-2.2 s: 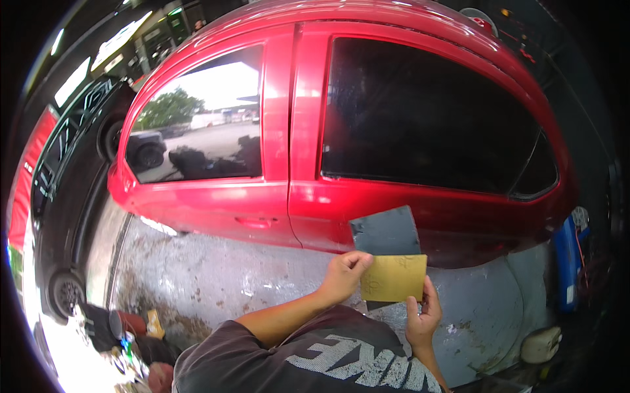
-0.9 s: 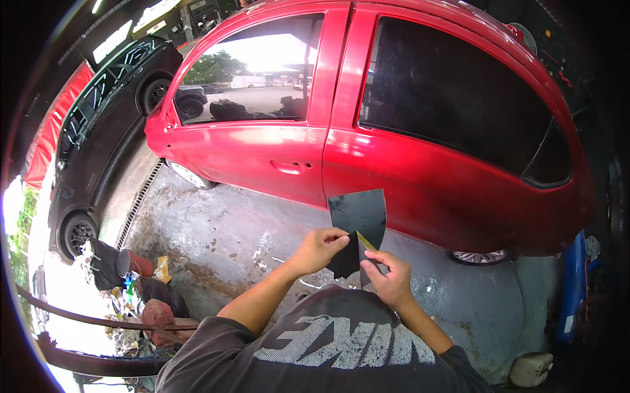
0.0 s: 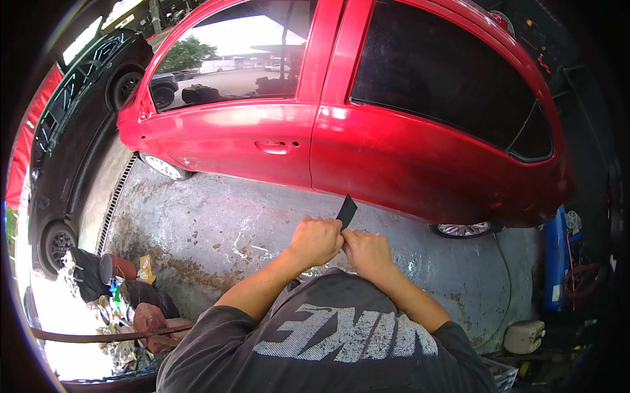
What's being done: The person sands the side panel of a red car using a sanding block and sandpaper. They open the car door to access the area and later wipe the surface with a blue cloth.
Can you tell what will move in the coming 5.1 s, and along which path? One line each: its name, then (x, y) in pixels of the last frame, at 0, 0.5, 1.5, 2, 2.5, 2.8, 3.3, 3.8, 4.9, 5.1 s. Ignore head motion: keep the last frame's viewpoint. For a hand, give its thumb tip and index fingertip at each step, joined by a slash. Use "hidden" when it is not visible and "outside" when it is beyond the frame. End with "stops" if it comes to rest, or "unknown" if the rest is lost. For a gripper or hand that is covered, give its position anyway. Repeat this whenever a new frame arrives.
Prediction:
black and yellow sandpaper sheets: (345, 216) (352, 225) (338, 228) (340, 240) (347, 223) (358, 228) (362, 215) (360, 219) (377, 231) (376, 232)
left hand: (338, 235)/(330, 235) (335, 236)/(333, 236) (313, 227)/(311, 228) (313, 221)/(315, 230) (322, 188)/(318, 209) (344, 195)/(357, 207) (348, 211)/(346, 204) (328, 191)/(332, 185) (366, 221)/(366, 221) (362, 217)/(361, 215)
right hand: (345, 242)/(349, 241) (340, 244)/(346, 241) (373, 227)/(374, 228) (375, 221)/(374, 225) (381, 207)/(381, 208) (367, 212)/(377, 209) (384, 219)/(379, 209) (393, 219)/(397, 205) (398, 217)/(405, 211) (393, 219)/(401, 213)

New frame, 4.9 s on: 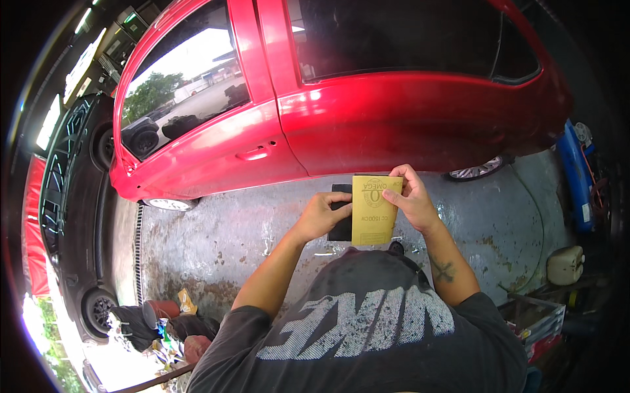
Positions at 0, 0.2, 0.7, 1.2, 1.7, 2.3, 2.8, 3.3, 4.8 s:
black and yellow sandpaper sheets: (367, 209) (366, 211) (364, 212) (362, 211) (362, 210) (355, 210) (355, 223) (367, 219) (346, 211)
left hand: (353, 203)/(355, 202) (347, 200)/(348, 197) (349, 199)/(346, 200) (348, 198)/(345, 199) (347, 196)/(345, 199) (337, 197)/(335, 198) (339, 208)/(335, 208) (352, 203)/(348, 203) (327, 197)/(324, 200)
right hand: (384, 189)/(390, 180) (380, 193)/(387, 183) (377, 195)/(384, 184) (375, 195)/(383, 183) (374, 194)/(382, 181) (379, 200)/(378, 196) (383, 208)/(384, 207) (399, 205)/(401, 207) (371, 226)/(375, 231)

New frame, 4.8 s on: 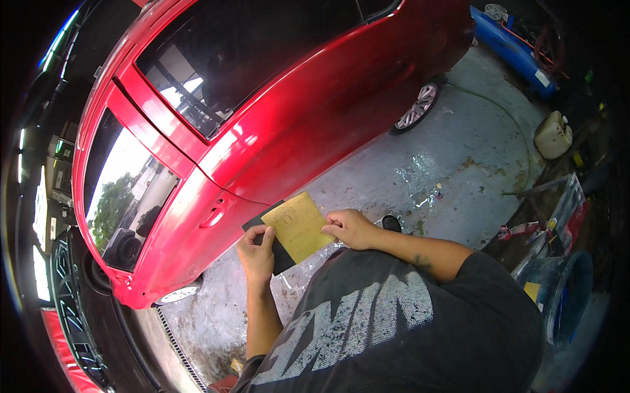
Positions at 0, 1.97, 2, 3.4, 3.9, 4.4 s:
black and yellow sandpaper sheets: (293, 230) (321, 208) (324, 201) (310, 215) (327, 188) (309, 226)
left hand: (270, 227)/(270, 231) (304, 213)/(303, 217) (305, 216)/(303, 219) (301, 194)/(298, 198) (306, 205)/(304, 209) (294, 205)/(293, 209)
right hand: (323, 228)/(331, 230) (317, 160)/(321, 162) (323, 144)/(327, 148) (300, 185)/(306, 187) (333, 126)/(336, 125) (292, 187)/(299, 188)

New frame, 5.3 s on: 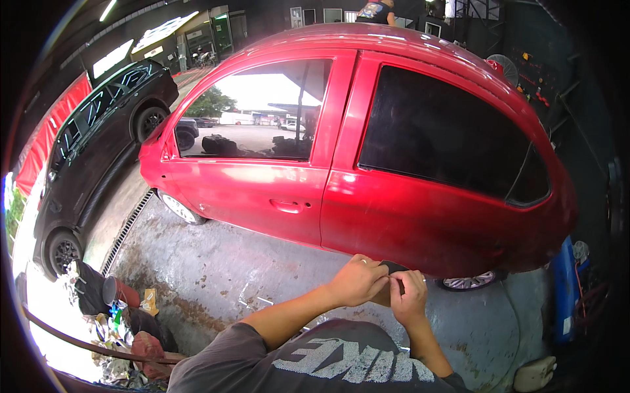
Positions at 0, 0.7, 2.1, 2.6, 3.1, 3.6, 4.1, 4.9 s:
black and yellow sandpaper sheets: (388, 281) (364, 270) (354, 294) (365, 291) (373, 288) (312, 210) (343, 254) (363, 280)
left hand: (387, 281)/(381, 277) (351, 255)/(344, 256) (357, 265)/(350, 266) (366, 283)/(363, 276) (373, 289)/(368, 281) (287, 197)/(286, 205) (315, 239)/(317, 248) (368, 275)/(361, 268)
right hand: (393, 280)/(395, 278) (398, 309)/(400, 308) (379, 301)/(377, 296) (369, 282)/(380, 273) (376, 283)/(379, 282) (396, 299)/(394, 297) (379, 290)/(386, 269) (374, 285)/(378, 282)

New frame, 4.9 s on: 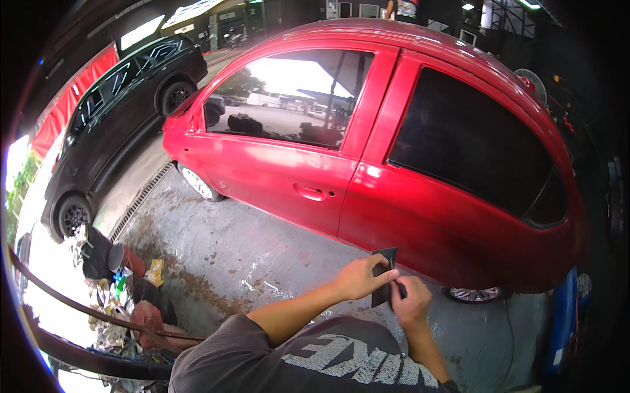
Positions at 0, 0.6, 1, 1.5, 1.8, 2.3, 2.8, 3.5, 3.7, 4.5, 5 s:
black and yellow sandpaper sheets: (384, 276) (381, 284) (370, 279) (368, 282) (368, 281) (371, 283) (375, 277) (371, 288) (367, 289) (375, 283) (364, 271)
left hand: (389, 271)/(383, 264) (375, 283)/(367, 281) (370, 282)/(362, 281) (366, 286)/(359, 287) (365, 283)/(358, 285) (367, 283)/(363, 283) (363, 278)/(358, 273) (351, 264)/(343, 276) (347, 262)/(340, 276) (333, 255)/(333, 267) (351, 241)/(349, 253)
right hand: (394, 282)/(398, 280) (384, 288)/(390, 289) (373, 289)/(377, 286) (368, 293)/(375, 292) (366, 291)/(373, 290) (366, 290)/(374, 287) (388, 270)/(395, 268) (399, 275)/(394, 274) (400, 275)/(396, 279) (422, 276)/(419, 282) (378, 259)/(380, 250)

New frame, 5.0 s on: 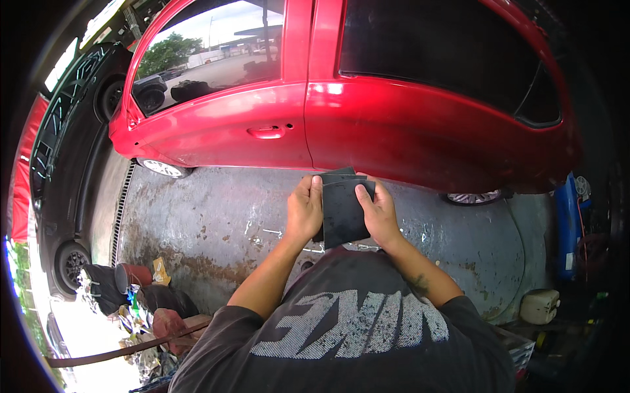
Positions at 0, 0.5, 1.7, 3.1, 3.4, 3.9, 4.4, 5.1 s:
black and yellow sandpaper sheets: (344, 207) (321, 215) (393, 158) (373, 194) (365, 171) (413, 222) (413, 217) (420, 237)
red car front door: (214, 103) (214, 103) (220, 92) (209, 106) (196, 129) (153, 217) (143, 270) (130, 225)
left hand: (317, 176)/(320, 191) (305, 191)/(303, 174) (269, 142)/(274, 123) (268, 159)/(267, 154) (256, 197)/(253, 189) (143, 283)/(145, 266) (94, 362)/(100, 351) (109, 256)/(107, 259)
right hand: (355, 189)/(356, 176) (326, 200)/(331, 185) (406, 147)/(412, 141) (385, 188)/(399, 181) (373, 163)/(389, 154) (423, 210)/(427, 201) (417, 201)/(418, 194) (425, 227)/(431, 222)

